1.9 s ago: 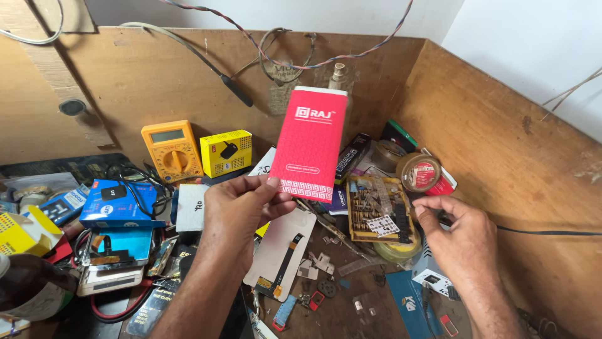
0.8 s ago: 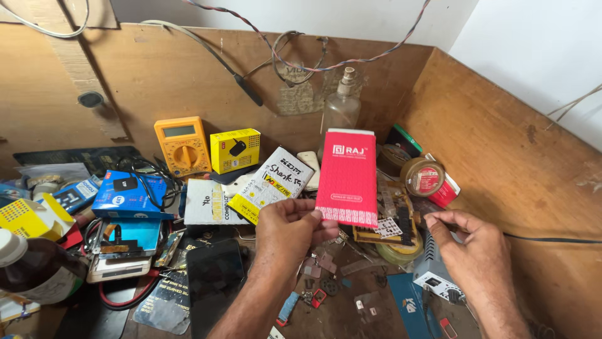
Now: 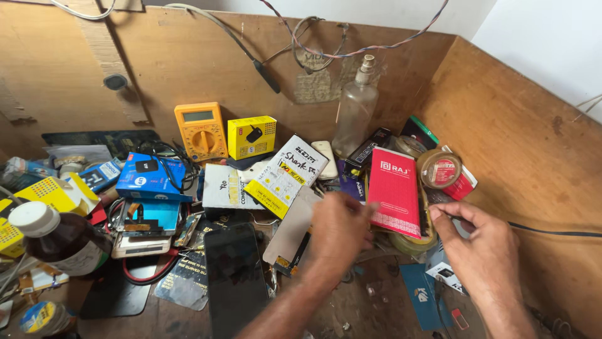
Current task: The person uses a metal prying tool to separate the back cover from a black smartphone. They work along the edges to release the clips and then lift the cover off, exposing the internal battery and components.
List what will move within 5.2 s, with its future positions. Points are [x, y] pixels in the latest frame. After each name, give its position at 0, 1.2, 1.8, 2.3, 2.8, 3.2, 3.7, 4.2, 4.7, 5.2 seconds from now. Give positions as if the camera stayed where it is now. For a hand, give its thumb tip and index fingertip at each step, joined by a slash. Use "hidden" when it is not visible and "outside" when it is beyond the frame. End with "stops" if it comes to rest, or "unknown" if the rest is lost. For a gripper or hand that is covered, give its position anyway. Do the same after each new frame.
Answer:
white card with flex cable: [292, 234] [313, 183] [303, 163] [299, 159] stops
black smartphone: [235, 281] [235, 281] [235, 281] [224, 296] [181, 322] outside outside outside [244, 328] [248, 323]
metal prying tool with white, blue and yellow label: hidden [286, 319] [286, 319] [286, 319] [277, 300] [320, 308] [355, 279] [356, 276] [349, 263] [359, 261]
left hand: [374, 208]/[362, 212] [300, 174]/[291, 182] [240, 243]/[202, 219] [263, 284]/[194, 237] [230, 313]/[145, 259] outside/[132, 284] outside/[175, 282] outside/[216, 275] [284, 328]/[225, 270] [284, 318]/[220, 266]
right hand: [434, 213]/[441, 206] [352, 196]/[330, 205] [322, 169]/[315, 170] [333, 187]/[330, 179] [286, 306]/[307, 291] [326, 297]/[344, 304] [369, 270]/[372, 271] [361, 263]/[371, 263] [337, 287]/[343, 272] [352, 282]/[367, 276]

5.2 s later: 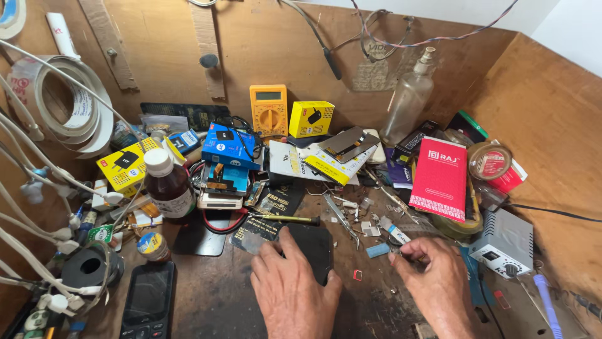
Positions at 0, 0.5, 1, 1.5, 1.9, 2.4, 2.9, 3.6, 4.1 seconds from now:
black smartphone: [308, 269] [306, 267] [308, 261] [319, 263] [311, 268] [318, 270] [318, 270] [325, 275] [328, 267]
small SIM ejector pin: hidden hidden hidden hidden hidden [261, 213] [338, 259] [360, 248] [369, 252]
left hand: [332, 277]/[279, 226] [330, 276]/[276, 223] [330, 248]/[269, 229] [279, 247]/[280, 258] [259, 219]/[252, 212] [253, 217]/[253, 216] [329, 263]/[328, 262] [343, 265]/[289, 241] [351, 261]/[295, 238]
right hand: [392, 258]/[406, 254] [386, 256]/[397, 251] [342, 264]/[339, 251] [306, 278]/[332, 245] [300, 272]/[344, 233] [342, 251]/[353, 235] [349, 259]/[344, 254] [369, 250]/[374, 250] [384, 240]/[389, 242]

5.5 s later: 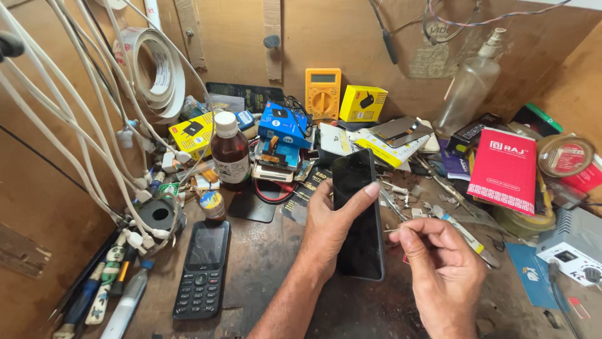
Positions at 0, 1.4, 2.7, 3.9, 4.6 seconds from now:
black smartphone: [358, 215] [352, 200] [340, 190] [343, 192] [346, 194]
small SIM ejector pin: [390, 231] hidden [377, 208] [362, 220] hidden
left hand: [371, 189]/[359, 182] [348, 200]/[352, 186] [346, 182]/[333, 174] [351, 188]/[345, 178] [367, 194]/[340, 176]
right hand: [405, 233]/[406, 226] [437, 202]/[433, 204] [384, 219]/[386, 209] [373, 229]/[379, 223] [395, 233]/[396, 225]

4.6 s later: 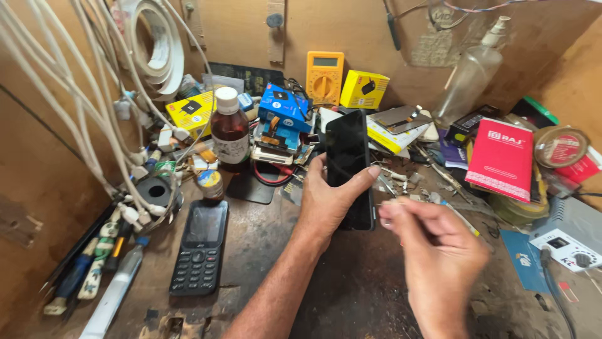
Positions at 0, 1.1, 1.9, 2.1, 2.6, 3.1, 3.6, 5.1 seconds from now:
black smartphone: [350, 171] [357, 180] [357, 184] [357, 184] [357, 183] [356, 176] [353, 178] [352, 179]
small SIM ejector pin: hidden [381, 223] [381, 226] [389, 234] [405, 230] [441, 222] [381, 224] [380, 217]
left hand: [372, 170]/[344, 154] [385, 187]/[338, 164] [385, 191]/[336, 166] [384, 191]/[334, 165] [386, 189]/[330, 162] [380, 176]/[361, 158] [371, 169]/[360, 161] [374, 172]/[359, 160]
right hand: [399, 209]/[401, 201] [383, 230]/[386, 233] [383, 231]/[389, 241] [397, 233]/[392, 241] [413, 239]/[406, 246] [448, 231]/[454, 237] [388, 234]/[389, 223] [382, 226]/[386, 221]

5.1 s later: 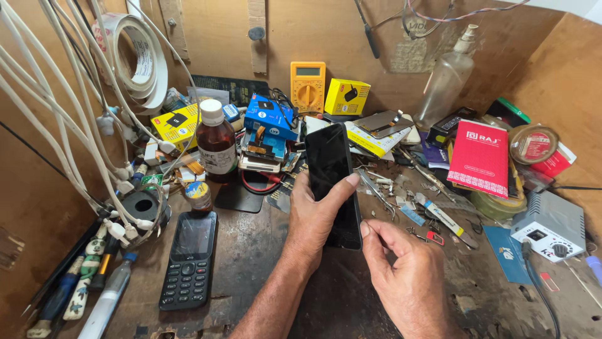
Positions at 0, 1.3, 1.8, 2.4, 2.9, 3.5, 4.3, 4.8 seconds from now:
metal prying tool with white, blue and yellow label: [444, 218] [433, 210] [448, 224] [460, 210] [466, 197] [466, 214] [489, 193] [470, 194]
left hand: [353, 179]/[340, 168] [333, 164]/[332, 160] [340, 166]/[335, 163] stops
right hand: [364, 231]/[368, 226] [428, 208]/[436, 202] [428, 209]/[436, 202] [452, 195]/[449, 191] [462, 178]/[461, 173] [452, 181]/[448, 181] [492, 170]/[496, 166] [462, 184]/[457, 187]

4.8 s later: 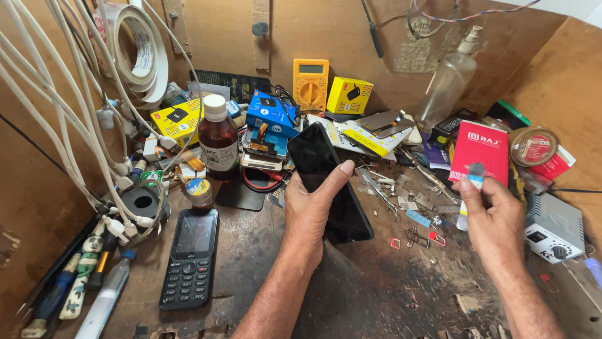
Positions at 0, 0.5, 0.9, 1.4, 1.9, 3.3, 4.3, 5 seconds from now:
metal prying tool with white, blue and yellow label: [471, 195] [492, 192] [436, 209] [392, 228] [408, 239] [443, 239] [391, 236] [389, 237]
left hand: [347, 166]/[340, 162] [348, 168]/[341, 164] [346, 166]/[338, 161] [340, 164]/[332, 159] [342, 164]/[335, 159] [343, 165]/[334, 161] [337, 162]/[327, 157] [340, 163]/[323, 156]
right hand: [463, 185]/[458, 188] [489, 175]/[480, 180] [433, 206]/[431, 191] [381, 224]/[384, 210] [398, 215]/[393, 223] [432, 217]/[418, 208] [373, 220]/[372, 207] [372, 219]/[376, 205]

